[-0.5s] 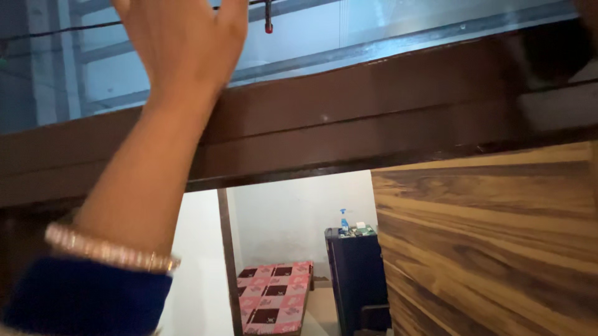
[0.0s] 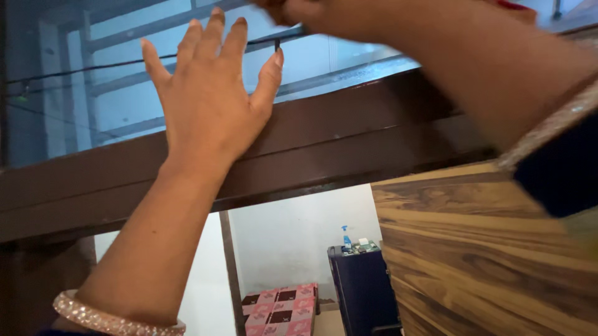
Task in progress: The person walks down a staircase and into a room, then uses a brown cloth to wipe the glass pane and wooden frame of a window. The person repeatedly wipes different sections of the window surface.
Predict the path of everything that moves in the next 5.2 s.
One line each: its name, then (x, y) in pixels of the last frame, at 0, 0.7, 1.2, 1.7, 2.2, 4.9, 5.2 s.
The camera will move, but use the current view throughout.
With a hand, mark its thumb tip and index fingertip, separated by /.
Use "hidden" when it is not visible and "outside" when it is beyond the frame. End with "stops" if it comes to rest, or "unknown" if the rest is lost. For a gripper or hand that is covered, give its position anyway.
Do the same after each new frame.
left hand: (275, 61)/(238, 25) (274, 71)/(233, 27) (274, 74)/(233, 23) (270, 73)/(228, 24) (264, 73)/(224, 16) unknown

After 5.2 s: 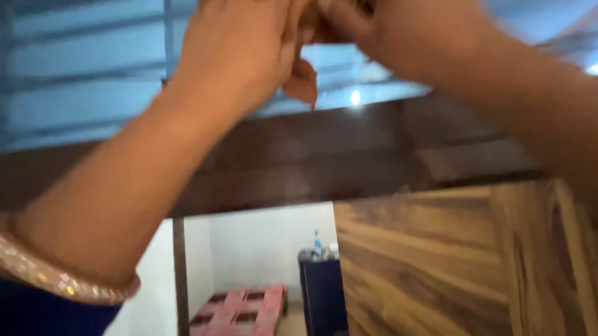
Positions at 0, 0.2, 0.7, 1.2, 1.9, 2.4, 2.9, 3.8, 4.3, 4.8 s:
brown cloth: (313, 28) outside (309, 6) outside outside outside outside outside (297, 2) (186, 24)
left hand: (301, 31)/(292, 19) (286, 3)/outside (307, 78)/(292, 13) outside outside outside outside unknown
right hand: (327, 14)/(329, 8) outside (365, 29)/outside outside outside outside outside outside unknown

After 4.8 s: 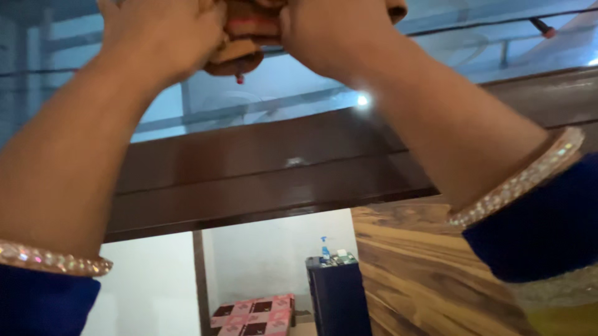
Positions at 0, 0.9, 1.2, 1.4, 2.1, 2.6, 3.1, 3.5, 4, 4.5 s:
brown cloth: (252, 23) (299, 26) (320, 13) (288, 0) (231, 6) (270, 11) (190, 15) (143, 30) (243, 40) (89, 25)
left hand: (218, 7)/(206, 10) (297, 59)/(289, 19) (285, 46)/(300, 13) (242, 16)/outside (214, 44)/(200, 41) (289, 55)/outside outside outside/(121, 11) (245, 14)/(237, 42) (98, 21)/(86, 4)
right hand: (289, 13)/(299, 10) (368, 20)/(354, 5) (366, 15)/outside (327, 26)/outside (277, 41)/(257, 8) (299, 54)/outside (289, 51)/(283, 16) (289, 55)/(292, 42) (293, 56)/(300, 52) (278, 63)/(283, 32)

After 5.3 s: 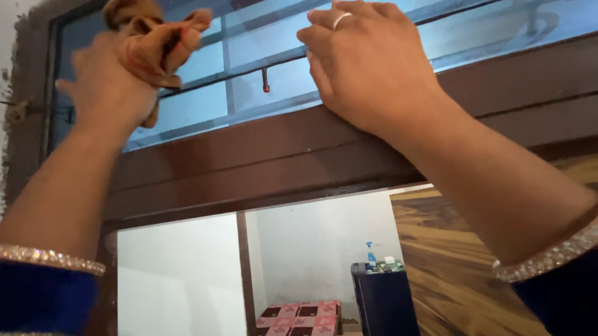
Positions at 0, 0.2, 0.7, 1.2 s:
brown cloth: (149, 51) (116, 44) (253, 36) (91, 57)
left hand: (177, 76)/(146, 56) (148, 51)/(136, 61) (245, 45)/(252, 14) (125, 55)/(100, 65)
right hand: (316, 51)/(311, 39) (298, 62)/(300, 18) (327, 48)/outside (318, 41)/outside

